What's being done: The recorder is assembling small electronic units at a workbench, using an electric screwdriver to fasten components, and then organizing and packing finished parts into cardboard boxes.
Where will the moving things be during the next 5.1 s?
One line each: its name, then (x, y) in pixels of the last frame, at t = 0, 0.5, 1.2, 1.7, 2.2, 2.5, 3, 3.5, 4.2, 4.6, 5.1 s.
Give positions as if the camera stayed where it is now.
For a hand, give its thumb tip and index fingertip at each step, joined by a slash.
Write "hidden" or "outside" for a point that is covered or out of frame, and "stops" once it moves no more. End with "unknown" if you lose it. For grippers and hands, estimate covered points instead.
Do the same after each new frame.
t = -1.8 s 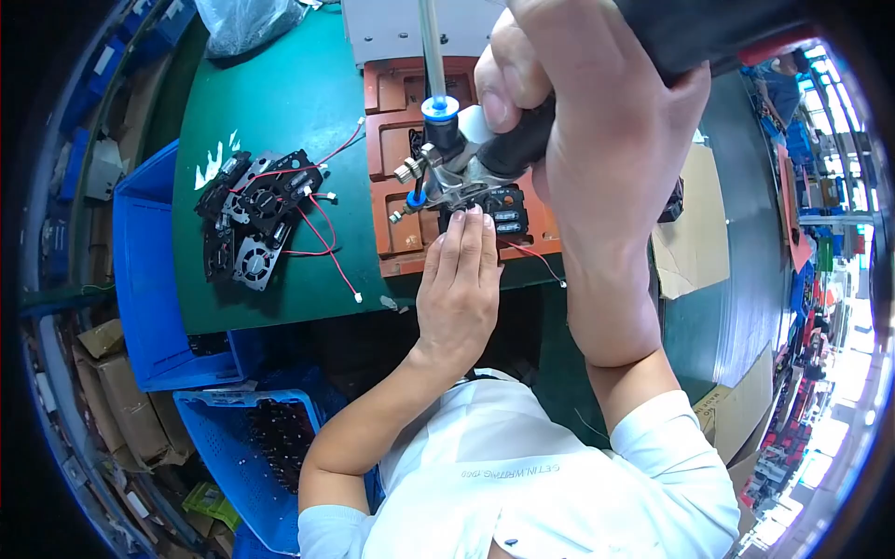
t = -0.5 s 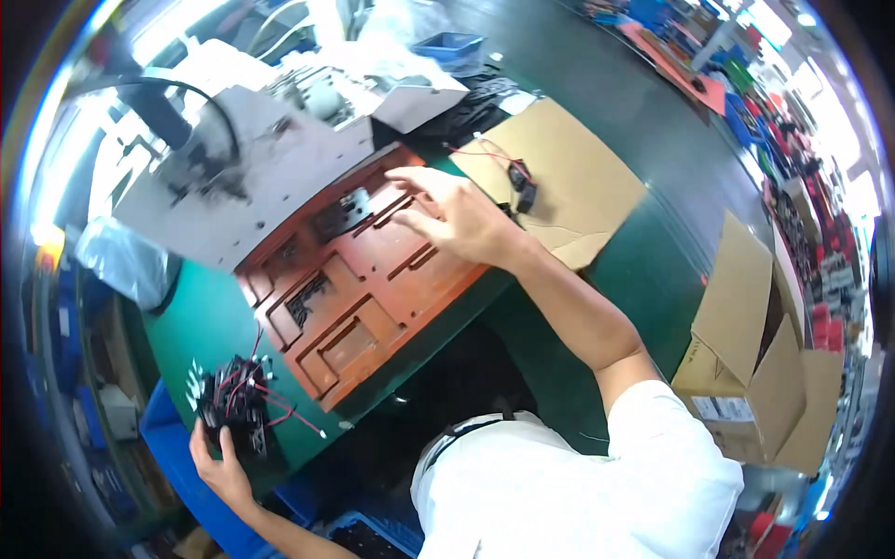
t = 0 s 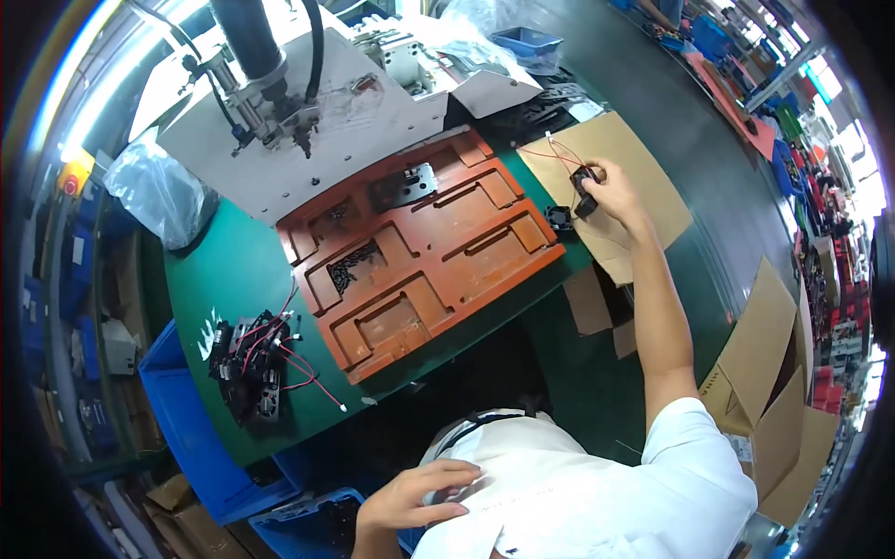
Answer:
small black fan with red wire: (583, 179) (614, 145) (566, 155) (386, 319) stops
small black fan with red wire: (585, 205) (601, 174) (596, 177) stops
black panel with fan grille: (404, 186) (404, 186) (404, 186) (404, 186) (402, 185) (361, 211) (165, 250) (127, 308) (251, 357) (353, 331) (373, 292)
left hand: (461, 508)/(472, 475) (499, 467)/(512, 444) (508, 442)/(516, 423) (391, 365)/(379, 336) (393, 364)/(376, 336) (336, 336)/(302, 302) (144, 256)/(141, 245) (111, 334)/(102, 316) (214, 375)/(217, 375) (323, 348)/(325, 321) (351, 326)/(326, 294)
right hand: (583, 180)/(586, 163) (619, 157)/(621, 133) (577, 182)/(563, 130) (410, 335)/(393, 318) (425, 190)/(420, 154) (391, 235)/(381, 198) (343, 466)/(331, 468) (367, 478)/(367, 482) (360, 419)/(340, 405) (374, 313)/(361, 288) (417, 304)/(394, 275)

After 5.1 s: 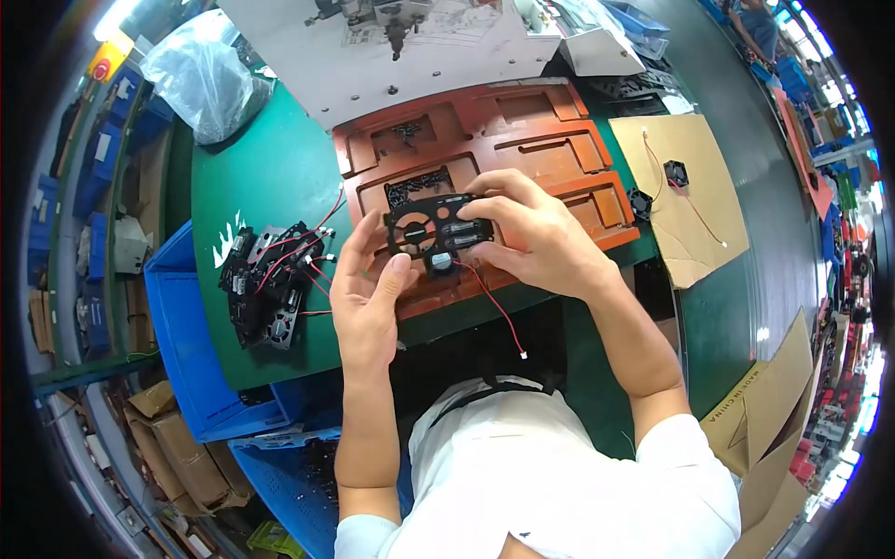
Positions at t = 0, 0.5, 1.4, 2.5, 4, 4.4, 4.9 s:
electric screwdriver: (393, 14) (393, 14) (393, 14) (393, 14) outside outside outside
black panel with fan grille: (439, 225) (451, 248) (453, 254) (460, 252) stops
left hand: (402, 258)/(379, 216) (435, 293)/(418, 260) (445, 300)/(446, 272) (471, 307)/(450, 268) (474, 296)/(453, 260) stops
right hand: (482, 250)/(468, 212) (492, 268)/(473, 239) (495, 272)/(478, 244) (457, 158)/(455, 91) unknown

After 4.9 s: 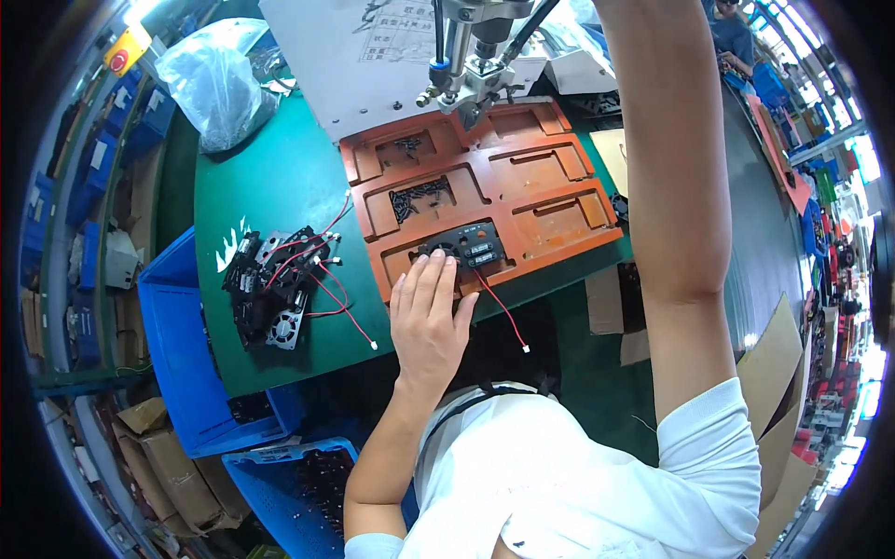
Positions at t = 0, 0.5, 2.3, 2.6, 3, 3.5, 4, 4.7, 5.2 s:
electric screwdriver: (489, 21) (500, 25) (565, 144) (560, 137) (607, 74) (493, 128) (483, 136) (480, 132) (443, 97)

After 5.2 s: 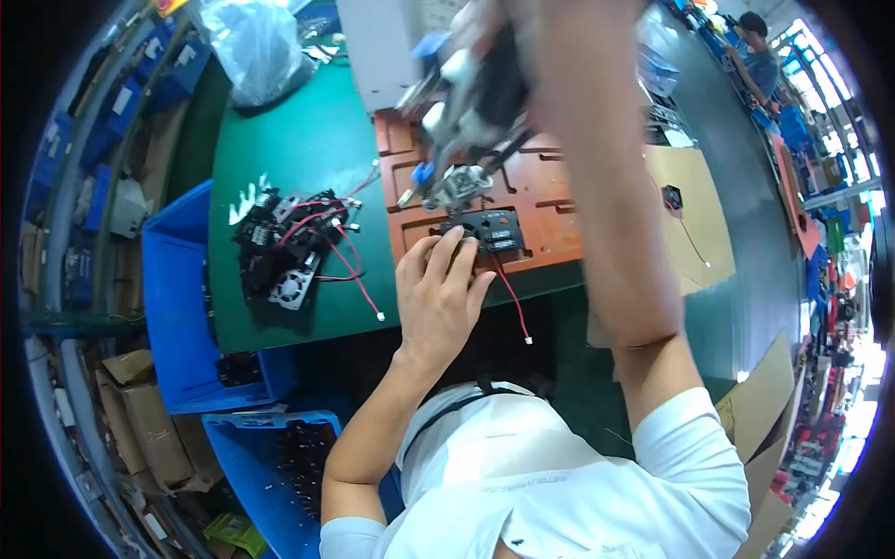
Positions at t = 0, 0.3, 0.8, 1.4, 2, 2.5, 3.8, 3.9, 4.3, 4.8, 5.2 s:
electric screwdriver: (501, 77) (573, 8) outside stops
black panel with fan attached: (257, 267) (257, 267) (257, 267) (257, 267) (257, 267) (257, 267) hidden hidden hidden (269, 237) (268, 257)
small black fan with red wire: (673, 198) (673, 198) (673, 198) (684, 145) (489, 234) (474, 242) (466, 239) stops
black panel with fan grille: (482, 232) (480, 231) (297, 188) (294, 187) (294, 187) (294, 187) (293, 183) (298, 180) (324, 164) (334, 170) (332, 176)
left hand: (480, 276)/(470, 237) (478, 260)/(475, 210) (312, 236)/(301, 206) (467, 404)/(490, 381) (504, 415)/(518, 394) (494, 394)/(503, 371) (315, 194)/(297, 163) (317, 195)/(296, 161) (322, 172)/(321, 163) (295, 223)/(284, 177) (284, 265)/(267, 220)
right hand: outside outside (606, 173)/(612, 144) (704, 155)/(686, 123) (489, 256)/(490, 215) (482, 262)/(473, 222) (322, 285)/(305, 246) (344, 236)/(319, 206) (358, 192)/(340, 185) (367, 190)/(349, 180) (372, 197)/(352, 187)

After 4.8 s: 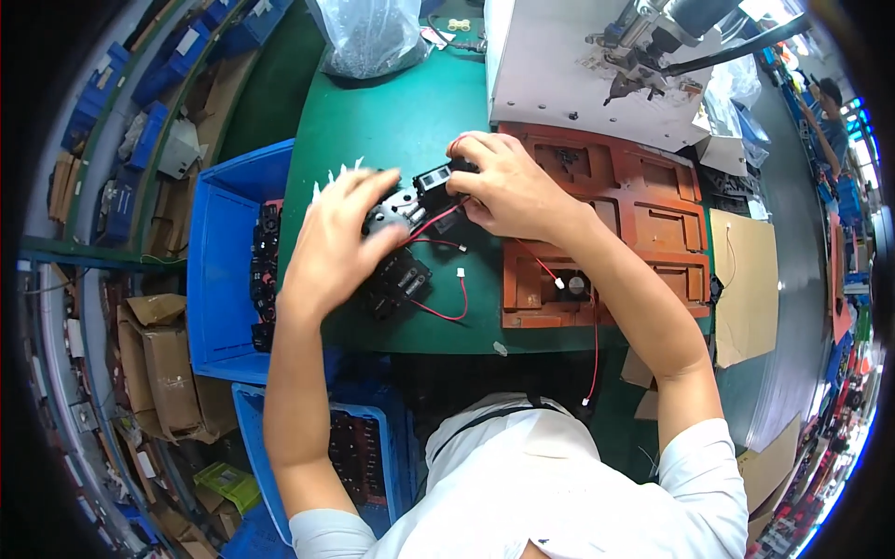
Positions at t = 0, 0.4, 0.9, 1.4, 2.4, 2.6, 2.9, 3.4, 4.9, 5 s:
black panel with fan attached: (364, 238) (354, 255) (389, 140) (436, 187) (430, 187) (451, 190) (446, 195) (455, 182) (371, 503) (368, 497)
black panel with fan grille: (447, 179) (441, 182) (450, 193) (450, 204) (444, 207) (454, 207) (454, 205) (466, 194) (369, 504) (365, 497)
black panel with fan attached: hidden (350, 213) (350, 213) (364, 178) (387, 127) (438, 157) (449, 173) (454, 162) (365, 506) (362, 499)
left hand: (398, 230)/(393, 175) (374, 268)/(362, 217) (398, 135)/(398, 119) (429, 170)/(425, 171) (389, 139)/(385, 118) (428, 158)/(430, 138) (457, 239)/(447, 125) (449, 219)/(446, 132) (378, 502)/(359, 511) (374, 497)/(354, 505)
right hand: (475, 205)/(459, 191) (477, 212)/(457, 197) (479, 211)/(462, 203) (470, 205)/(444, 168) (470, 211)/(435, 161) (471, 211)/(449, 151) (464, 203)/(450, 141) (509, 291)/(482, 229) (497, 178)/(464, 146) (500, 181)/(468, 147)

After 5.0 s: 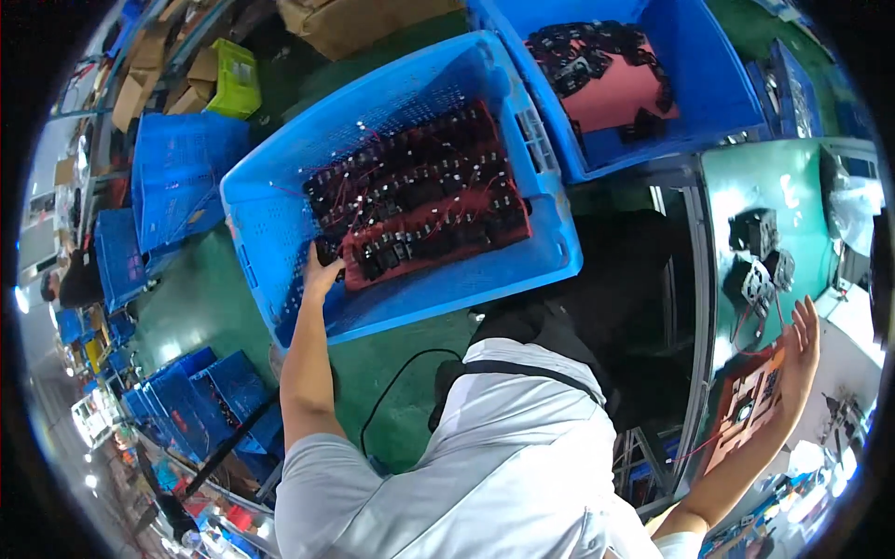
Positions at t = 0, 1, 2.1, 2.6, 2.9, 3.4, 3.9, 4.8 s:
black panel with fan attached: (327, 252) (567, 181) (320, 270) hidden hidden hidden hidden hidden
black panel with fan grille: (330, 252) (550, 176) (320, 272) hidden hidden hidden hidden hidden
black panel with fan attached: (324, 249) (599, 192) (692, 292) (684, 306) (702, 309) (780, 277) (775, 261) (775, 261)
left hand: (340, 263)/(309, 242) (583, 241)/(539, 129) (343, 272)/(302, 268) (360, 292)/(327, 264) (384, 272)/(376, 238) (300, 274)/(297, 283) (333, 281)/(322, 265) (332, 270)/(333, 264)
right hand: (789, 323)/(803, 294) (583, 208)/(599, 162) (709, 314)/(692, 249) (697, 341)/(690, 268) (691, 339)/(702, 273) (791, 259)/(795, 246) (816, 288)/(821, 268) (808, 347)/(815, 325)

